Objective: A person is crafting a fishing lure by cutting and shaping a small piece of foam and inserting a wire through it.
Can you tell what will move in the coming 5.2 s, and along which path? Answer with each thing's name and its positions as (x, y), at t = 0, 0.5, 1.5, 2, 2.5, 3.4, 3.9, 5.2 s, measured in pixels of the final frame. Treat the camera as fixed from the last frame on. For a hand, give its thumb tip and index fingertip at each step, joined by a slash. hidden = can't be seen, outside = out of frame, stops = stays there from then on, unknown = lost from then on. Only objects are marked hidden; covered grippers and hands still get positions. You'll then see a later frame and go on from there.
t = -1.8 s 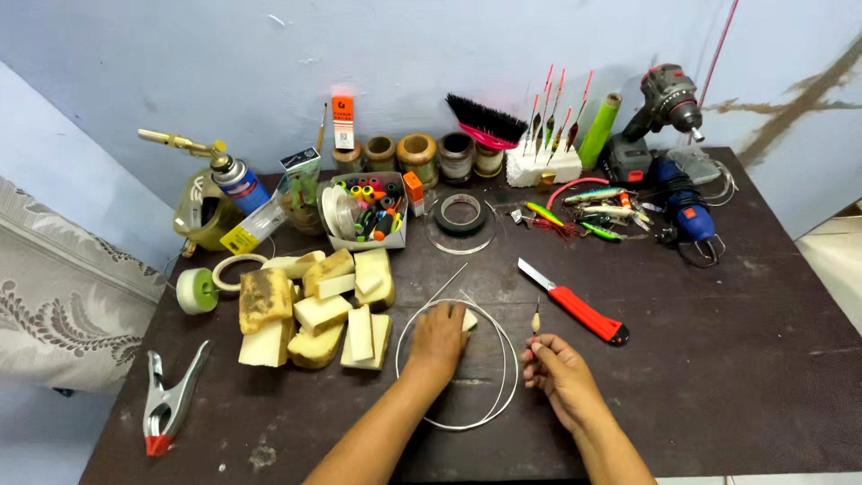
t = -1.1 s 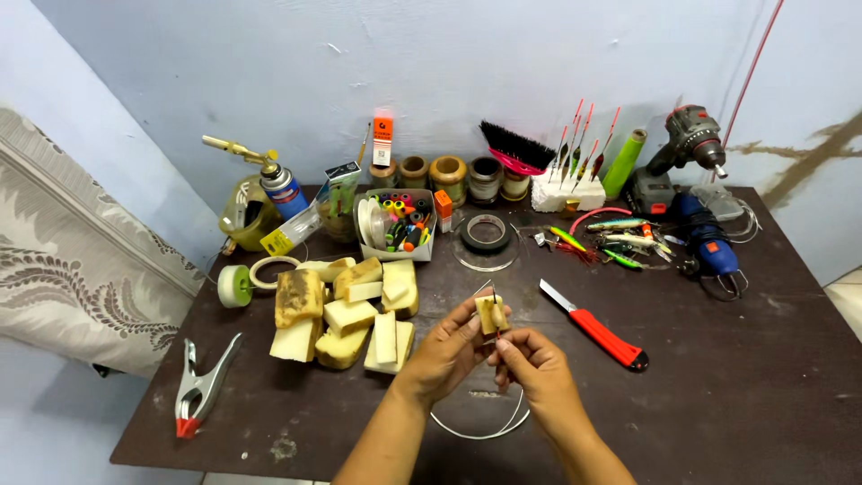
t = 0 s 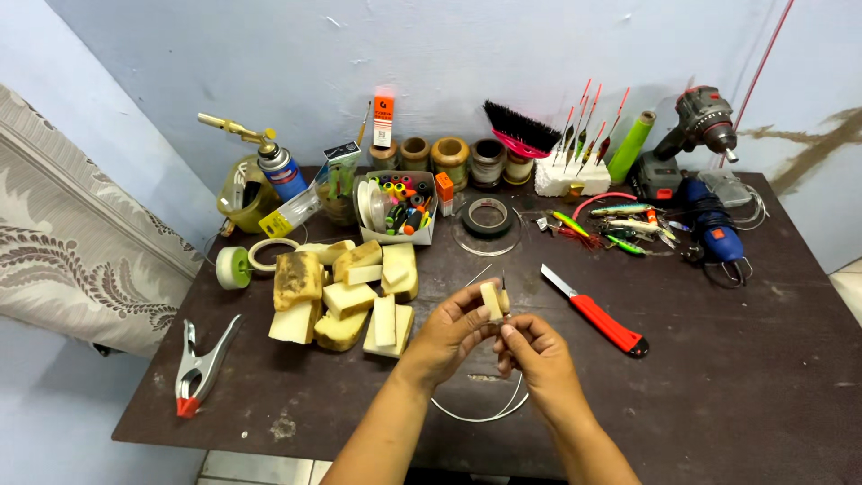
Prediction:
small pale foam block: (492, 300) (492, 296) (488, 296) (485, 294) (484, 294) (489, 312) (523, 286) (523, 291)
small fishing float with thin stem: (505, 299) (502, 299) (495, 300) (493, 298) (492, 299) (506, 308) (565, 313) (525, 262)
left hand: (488, 310)/(498, 283) (491, 302)/(490, 282) (481, 306)/(482, 287) (479, 305)/(481, 285) (479, 307)/(478, 290) (485, 318)/(485, 297) (519, 291)/(513, 287) (481, 287)/(483, 290)
right hand: (505, 330)/(503, 331) (503, 327)/(500, 327) (497, 326)/(496, 330) (494, 325)/(493, 328) (493, 325)/(493, 329) (506, 333)/(507, 336) (564, 334)/(566, 342) (525, 283)/(525, 286)

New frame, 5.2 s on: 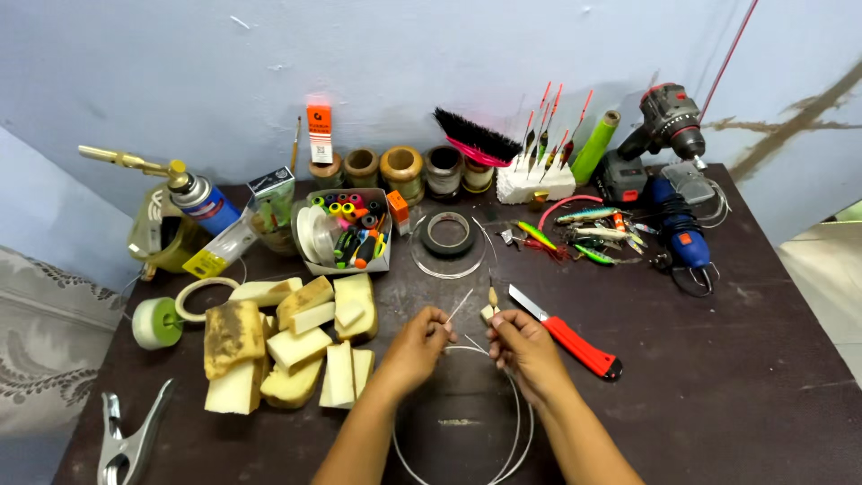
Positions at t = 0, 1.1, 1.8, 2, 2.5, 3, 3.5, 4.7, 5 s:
small pale foam block: (488, 314) (488, 314) (488, 314) (488, 314) (488, 314) (494, 316) (451, 311) (452, 365) (454, 363)
small fishing float with thin stem: (492, 295) (490, 376) (508, 336) (508, 334) (466, 347) (465, 345) (463, 344) (443, 383) (446, 380)
large loop of white wire: (462, 411) outside outside outside (402, 442) stops
left hand: (445, 327)/(448, 329) (445, 394)/(455, 384) (444, 389)/(453, 381) (440, 375)/(446, 367) (428, 343)/(419, 334) (502, 339)/(488, 306) (463, 334)/(448, 301) (438, 400)/(435, 365) (454, 396)/(438, 365)
right hand: (493, 320)/(493, 323) (489, 406)/(487, 404) (521, 355)/(522, 355) (521, 357)/(522, 352) (476, 370)/(479, 367) (562, 357)/(575, 342) (471, 360)/(477, 356) (454, 399)/(455, 408) (456, 398)/(458, 408)

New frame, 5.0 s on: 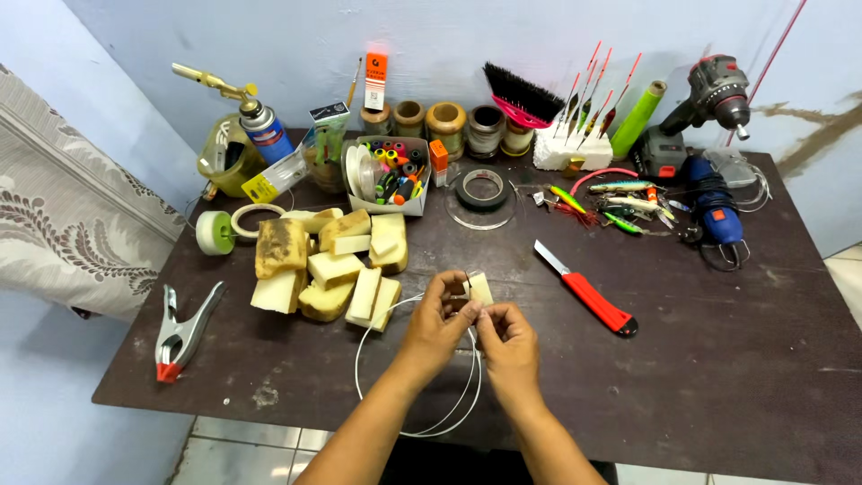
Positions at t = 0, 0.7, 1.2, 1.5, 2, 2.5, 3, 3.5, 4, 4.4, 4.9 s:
small pale foam block: (480, 288) (478, 286) (476, 288) (479, 288) (480, 286) (495, 280) (493, 281) (499, 281) (500, 284) (499, 287) (497, 293)
small fishing float with thin stem: (471, 296) (470, 292) (471, 294) (474, 292) (475, 292) (493, 281) (503, 282) (535, 275) stops
red utility knife: (589, 291) (589, 291) (589, 291) (589, 291) (589, 291) (589, 291) (589, 291) (589, 291) (588, 290) (601, 283) (561, 343)
left hand: (478, 306)/(466, 280) (477, 303)/(470, 280) (482, 295)/(473, 284) (482, 294)/(474, 286) (482, 291)/(476, 285) (500, 282)/(491, 276) (497, 279)/(483, 272) (493, 300)/(497, 268) (493, 301)/(497, 271) (493, 305)/(496, 276) (494, 308)/(494, 281)
right hand: (479, 313)/(479, 322) (479, 315)/(480, 317) (477, 314)/(477, 314) (480, 314)/(481, 312) (481, 318)/(485, 312) (509, 307)/(520, 286) (501, 305)/(503, 298) (537, 300)/(537, 294) (565, 289)/(575, 278) (600, 292)/(608, 290) (563, 336)/(555, 333)

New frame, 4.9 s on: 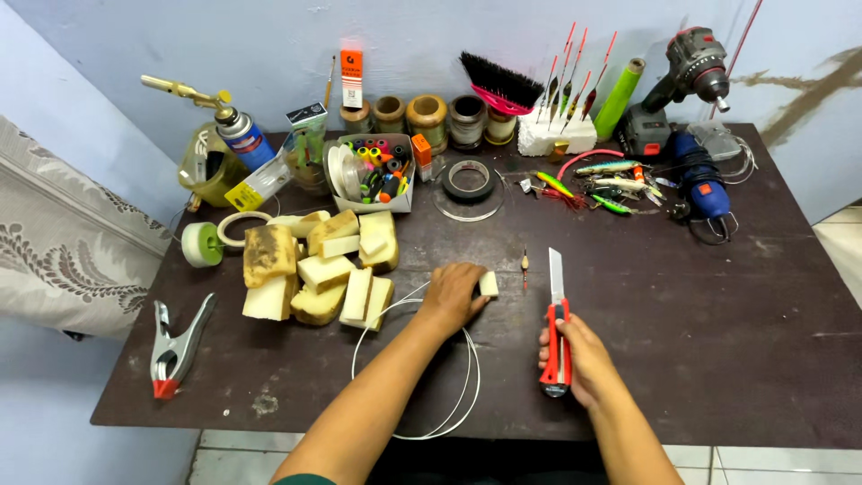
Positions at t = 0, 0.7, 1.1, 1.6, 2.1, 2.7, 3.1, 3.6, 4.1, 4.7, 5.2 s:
red utility knife: (556, 330) (525, 341) (509, 321) (510, 325) (511, 324) (498, 325) stops
right hand: (557, 323)/(549, 320) (521, 351)/(535, 315) (506, 350)/(514, 308) (508, 352)/(515, 311) (507, 353)/(514, 311) (498, 350)/(502, 309) stops

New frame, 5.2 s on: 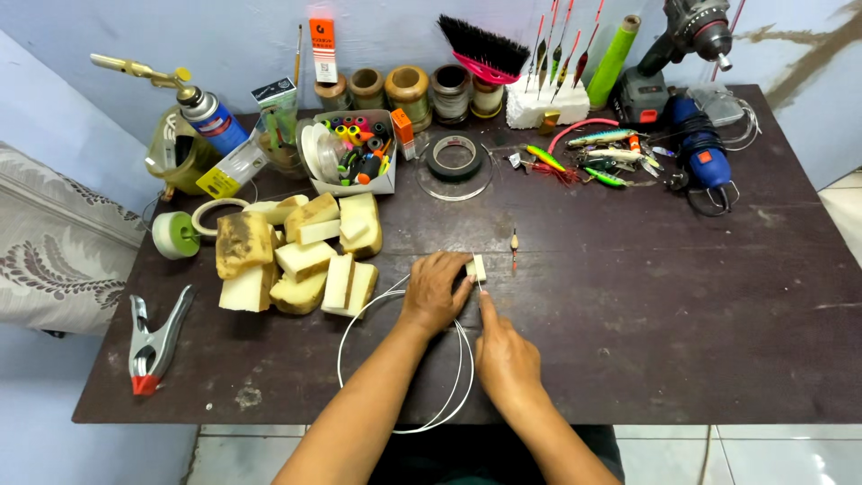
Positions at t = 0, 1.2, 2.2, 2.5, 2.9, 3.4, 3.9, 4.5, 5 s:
green and black handled pliers: hidden hidden hidden hidden (330, 126) (295, 129) (321, 122) hidden hidden
left hand: (473, 277)/(471, 259) (473, 279)/(478, 259) (350, 163)/(355, 155) (355, 155)/(354, 156) (325, 136)/(320, 121) (278, 144)/(280, 127) (312, 135)/(308, 116) (358, 162)/(350, 146) (461, 270)/(459, 256)
right hand: (485, 338)/(484, 293) (479, 324)/(490, 312) (475, 334)/(484, 290) stops

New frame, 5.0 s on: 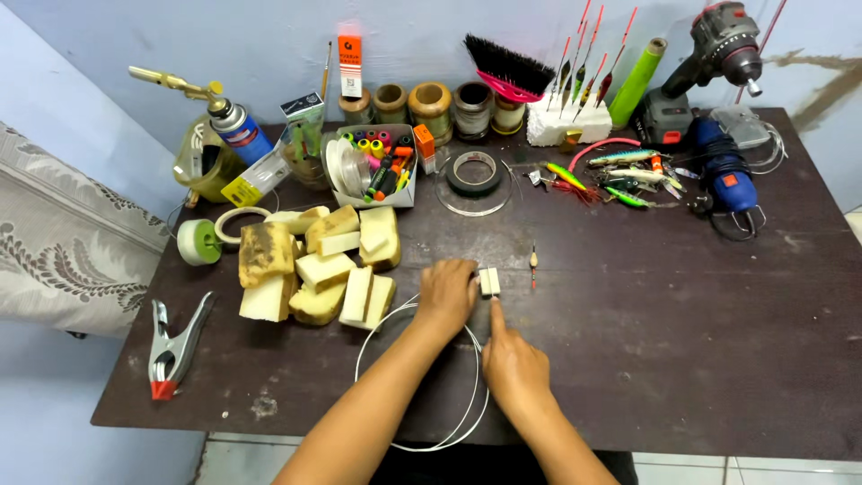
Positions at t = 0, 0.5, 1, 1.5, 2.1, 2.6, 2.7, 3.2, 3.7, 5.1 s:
small pale foam block: (489, 282) (490, 280) (491, 280) (490, 281) (491, 280) (490, 279) (491, 280) (491, 282) (491, 283) (516, 281)
red utility knife: (494, 309) (494, 309) (493, 308) (494, 309) (497, 311) (501, 316) (501, 316) (500, 322) (500, 329) (592, 323)
right hand: (491, 343)/(496, 300) (496, 343)/(493, 303) (495, 342)/(492, 301) (490, 339)/(493, 301) (493, 336)/(491, 300) (492, 337)/(491, 300) (493, 338)/(492, 300) (491, 342)/(492, 303) (492, 352)/(493, 314) (570, 342)/(580, 305)

